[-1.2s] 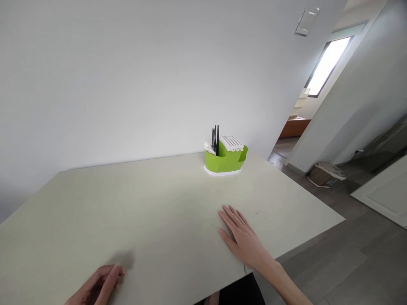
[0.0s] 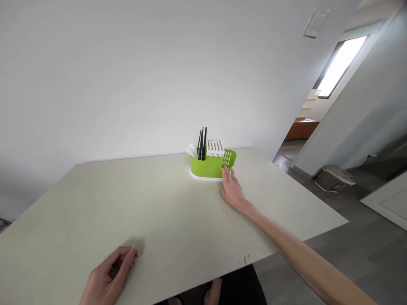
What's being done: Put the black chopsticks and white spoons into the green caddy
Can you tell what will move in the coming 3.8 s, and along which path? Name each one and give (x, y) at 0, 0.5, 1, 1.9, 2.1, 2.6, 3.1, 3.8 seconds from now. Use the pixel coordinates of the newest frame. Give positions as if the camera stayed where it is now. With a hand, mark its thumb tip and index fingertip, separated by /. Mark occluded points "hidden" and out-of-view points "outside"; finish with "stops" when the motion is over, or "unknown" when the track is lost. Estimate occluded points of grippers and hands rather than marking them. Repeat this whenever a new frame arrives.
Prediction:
green utensil caddy: (211, 165) (199, 172) stops
bunch of white spoons: (192, 152) (178, 158) (178, 161) (177, 161) (178, 161) (183, 157) (184, 161) (180, 164)
left hand: (137, 252)/(135, 257) (145, 252)/(142, 261) (159, 225)/(156, 235) (183, 154)/(174, 146) (182, 153)/(175, 151) (189, 159)/(181, 153) (186, 164)/(186, 163) (179, 147)/(177, 156)
right hand: (227, 186)/(224, 165) (218, 196)/(215, 173) (219, 197)/(215, 173) (223, 190)/(232, 168) (222, 190)/(231, 169) (222, 191)/(230, 170) (222, 191)/(229, 171) (221, 191)/(226, 172)

